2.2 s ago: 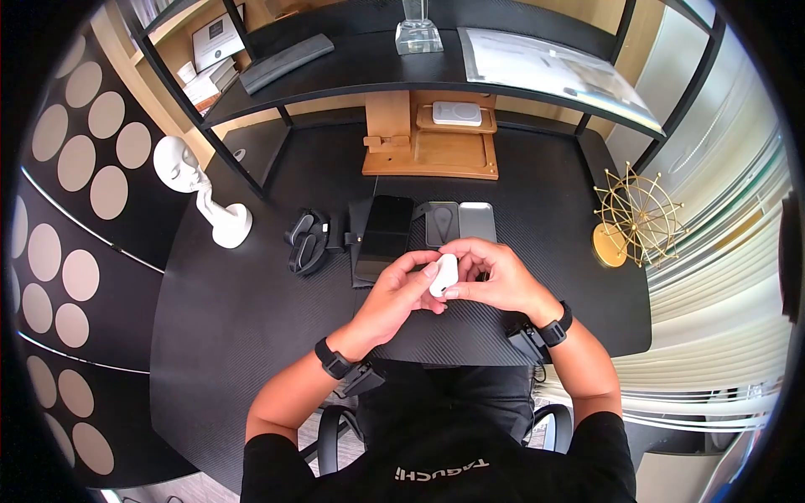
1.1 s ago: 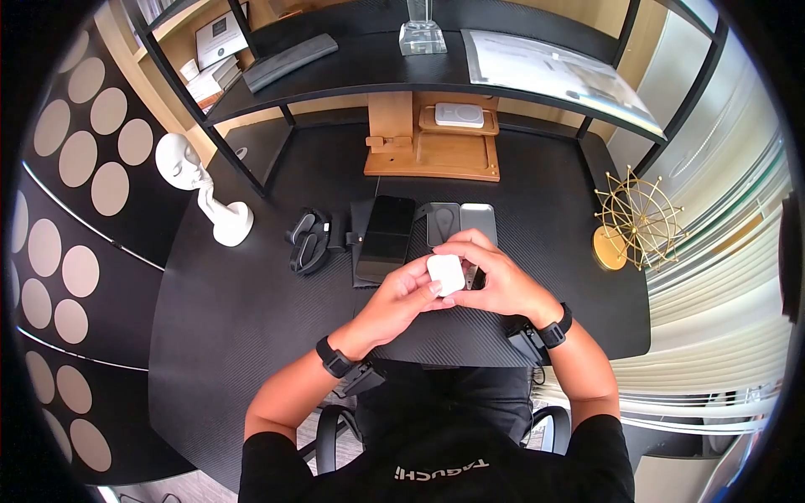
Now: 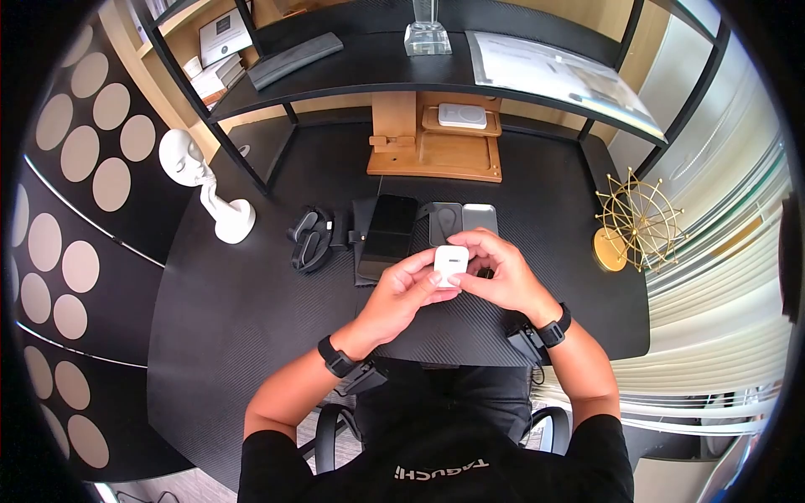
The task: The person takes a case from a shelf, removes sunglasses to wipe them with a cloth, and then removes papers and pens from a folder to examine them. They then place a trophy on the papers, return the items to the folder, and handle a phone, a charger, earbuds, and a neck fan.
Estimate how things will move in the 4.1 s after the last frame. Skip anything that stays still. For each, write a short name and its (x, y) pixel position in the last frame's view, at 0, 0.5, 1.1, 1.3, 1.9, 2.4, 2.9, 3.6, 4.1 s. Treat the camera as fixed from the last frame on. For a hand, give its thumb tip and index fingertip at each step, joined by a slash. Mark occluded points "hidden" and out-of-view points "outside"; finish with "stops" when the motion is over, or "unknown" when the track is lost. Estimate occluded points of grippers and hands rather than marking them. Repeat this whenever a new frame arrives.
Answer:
white earbuds case: (450, 264) (443, 275) (443, 260) (445, 268) (445, 287) (443, 277) (442, 263) (442, 270) (433, 263)
left hand: (440, 273)/(451, 251) (441, 287)/(443, 262) (435, 273)/(434, 247) (438, 280)/(437, 256) (450, 302)/(453, 277) (442, 290)/(444, 265) (429, 263)/(432, 242) (426, 255)/(439, 273) (433, 267)/(431, 261)
right hand: (456, 277)/(450, 245) (452, 288)/(449, 267) (455, 275)/(448, 244) (456, 280)/(447, 255) (455, 294)/(442, 273) (450, 290)/(441, 267) (451, 281)/(448, 258) (451, 280)/(445, 253) (448, 289)/(442, 242)

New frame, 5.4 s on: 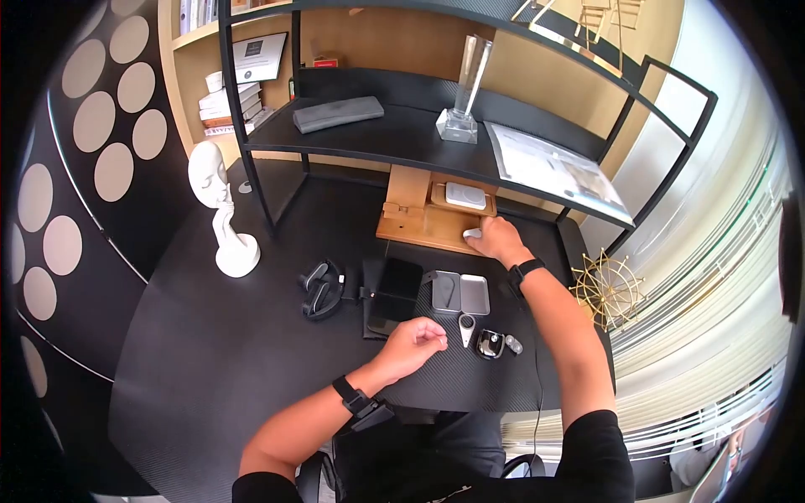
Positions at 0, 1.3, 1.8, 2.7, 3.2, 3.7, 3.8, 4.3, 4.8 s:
black and silver earbuds case: (489, 343) (489, 343) (489, 343) (470, 329) (439, 320) (440, 315) (440, 316) stops
left hand: (445, 341)/(444, 336) (441, 339)/(443, 336) (440, 339)/(442, 336) (452, 338)/(455, 325) (443, 332)/(444, 308) (439, 322)/(445, 299) stops
right hand: (470, 240)/(487, 235) (474, 232)/(467, 214) (497, 286)/(499, 275) (476, 349)/(473, 308) (453, 331)/(447, 307) (452, 327)/(448, 303) (452, 327)/(448, 304) (454, 322)/(449, 304) (456, 320)/(452, 307)

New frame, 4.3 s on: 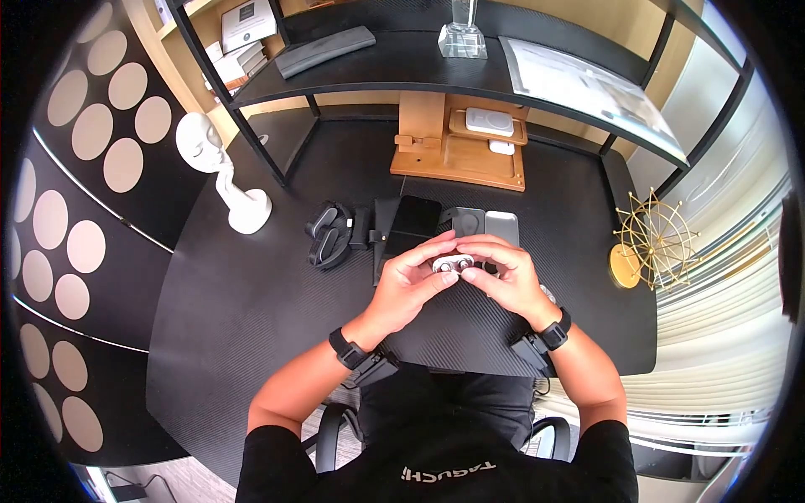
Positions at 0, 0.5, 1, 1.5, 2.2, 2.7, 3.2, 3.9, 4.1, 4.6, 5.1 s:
black and silver earbuds case: (453, 264) (455, 268) (454, 268) (453, 265) (448, 266) (448, 268) (449, 269) (450, 277) (453, 279) stops
right hand: (465, 272)/(459, 250) (468, 268)/(462, 253) (469, 266)/(461, 252) (469, 264)/(462, 250) (468, 267)/(468, 259) (471, 266)/(469, 261) (471, 266)/(469, 261) (467, 269)/(461, 262) (467, 273)/(463, 266) (467, 272)/(466, 266) (467, 268)/(471, 267)

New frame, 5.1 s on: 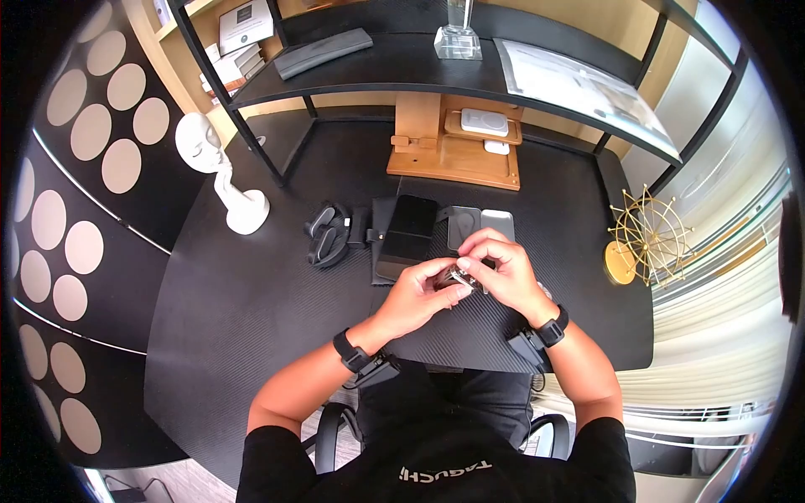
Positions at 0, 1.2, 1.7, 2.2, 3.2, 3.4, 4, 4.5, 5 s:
gray earbuds case lid: (543, 289) (521, 238) (501, 241) (504, 237) (509, 238) (507, 238) (505, 238) (493, 240) (469, 273)
right hand: (464, 265)/(468, 264) (533, 240)/(513, 210) (501, 246)/(490, 222) (504, 241)/(495, 221) (510, 237)/(499, 220) (513, 235)/(499, 217) (517, 232)/(498, 216) (502, 247)/(493, 219) (468, 291)/(463, 265)

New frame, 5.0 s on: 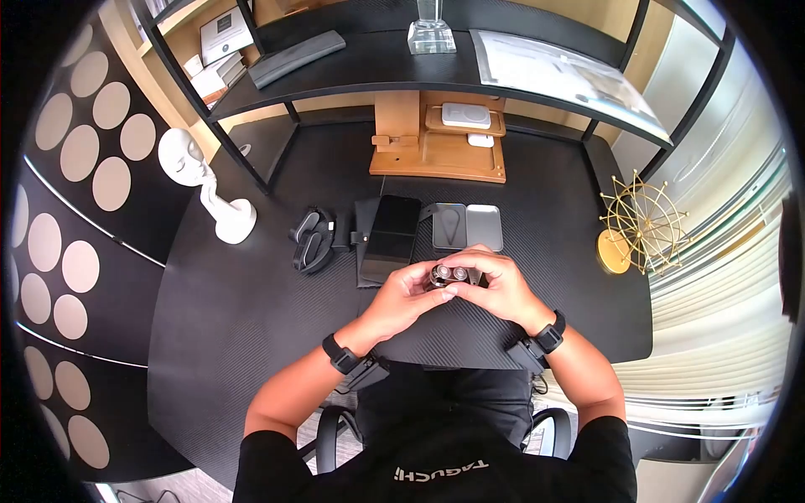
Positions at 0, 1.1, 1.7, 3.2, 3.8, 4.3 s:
left hand: (450, 292)/(456, 270) (448, 288)/(452, 270) (438, 276)/(451, 262) (448, 290)/(458, 280) (438, 277)/(455, 279) (436, 280)/(454, 275)
right hand: (452, 290)/(445, 264) (458, 287)/(452, 253) (453, 300)/(449, 269) (466, 262)/(459, 257) (464, 292)/(454, 239) (459, 287)/(459, 265)

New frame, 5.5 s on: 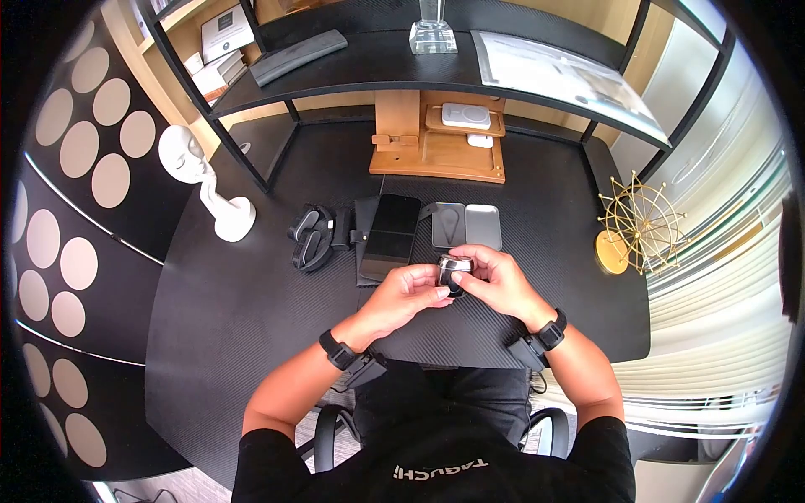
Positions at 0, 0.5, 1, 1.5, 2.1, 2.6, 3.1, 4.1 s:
black and silver earbuds case: (454, 278) (455, 278) (450, 281) (450, 284) (448, 281) (445, 283) (446, 285) (481, 157)
gray earbuds case lid: (455, 263) (457, 263) (449, 265) (447, 269) (447, 266) (445, 282) (448, 271) (477, 153)
right hand: (458, 277)/(451, 254) (455, 278)/(452, 255) (459, 272)/(450, 255) (459, 274)/(449, 259) (457, 275)/(449, 257) (456, 293)/(448, 270) (457, 311)/(442, 257) (482, 178)/(481, 145)

